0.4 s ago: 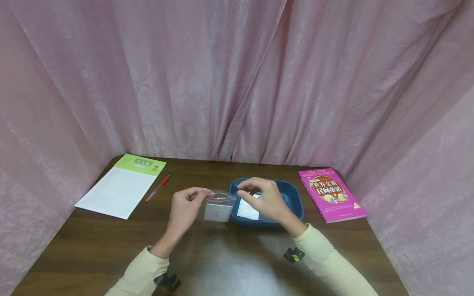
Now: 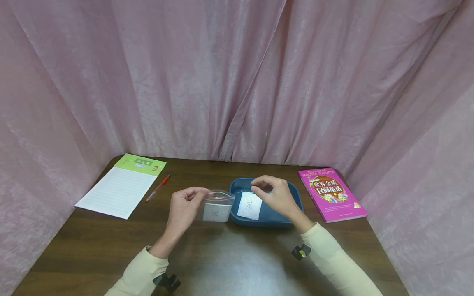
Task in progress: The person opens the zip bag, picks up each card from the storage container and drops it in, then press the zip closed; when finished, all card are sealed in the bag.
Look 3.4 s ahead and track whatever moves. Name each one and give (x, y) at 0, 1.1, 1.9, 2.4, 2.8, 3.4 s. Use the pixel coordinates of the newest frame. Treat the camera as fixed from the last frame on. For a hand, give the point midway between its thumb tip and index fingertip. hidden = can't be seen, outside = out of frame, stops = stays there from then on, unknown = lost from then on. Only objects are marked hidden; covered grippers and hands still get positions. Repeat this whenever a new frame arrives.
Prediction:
right hand: (249, 187) (253, 192) (252, 197) (253, 197) (256, 192) (259, 187)

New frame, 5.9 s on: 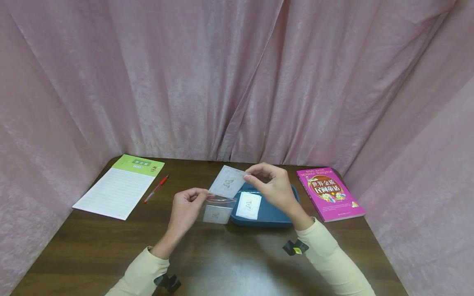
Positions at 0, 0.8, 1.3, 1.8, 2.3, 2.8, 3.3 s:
white paper card with writing: (228, 183) (226, 190) (223, 195) (220, 202) (217, 207) hidden hidden
right hand: (244, 176) (240, 182) (234, 187) (232, 191) (231, 192) (242, 188) (254, 186)

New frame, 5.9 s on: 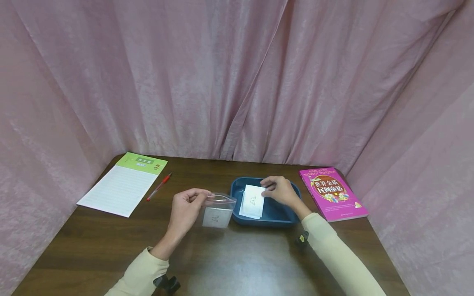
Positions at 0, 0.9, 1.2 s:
white paper card with writing: (253, 201) (252, 188) (252, 181)
right hand: (259, 188) (261, 179) (262, 173)

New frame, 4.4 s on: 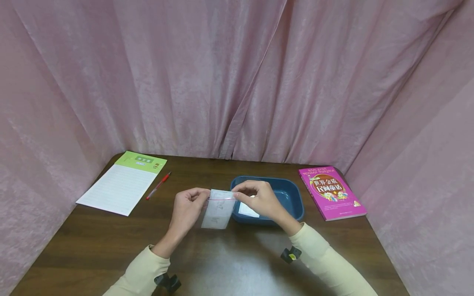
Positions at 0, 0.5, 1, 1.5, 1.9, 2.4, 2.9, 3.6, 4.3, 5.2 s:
white paper card with writing: (249, 208) (249, 208) (249, 208) (249, 208) (249, 208) (249, 208) (249, 208) (252, 203) (252, 201) (254, 193)
right hand: (231, 193) (228, 198) (228, 200) (249, 191) (256, 187) (256, 190) (256, 193) (254, 196) (258, 189) (262, 183)

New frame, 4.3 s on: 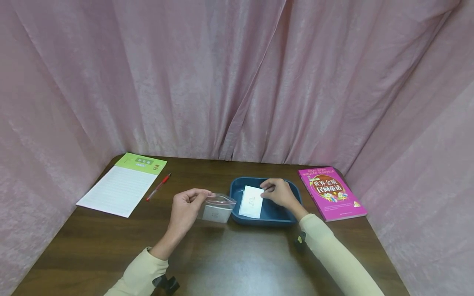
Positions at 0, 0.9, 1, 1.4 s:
white paper card with writing: (252, 201) (254, 193) (254, 193) (253, 185)
right hand: (258, 190) (262, 184) (262, 182) (262, 177)

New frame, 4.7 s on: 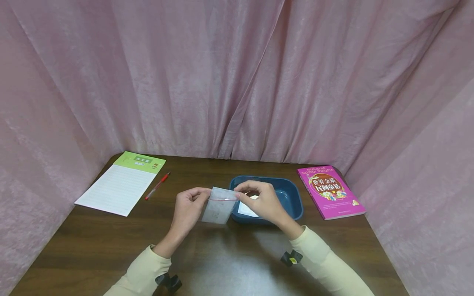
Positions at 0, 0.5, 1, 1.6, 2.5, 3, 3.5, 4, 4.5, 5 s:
left hand: (209, 192) (210, 191) (211, 191) (213, 191) (211, 192) (205, 190) (201, 189) stops
right hand: (233, 193) (232, 195) (230, 199) (228, 201) (227, 202) (239, 193) (253, 187) (255, 190) (255, 194) (254, 196)

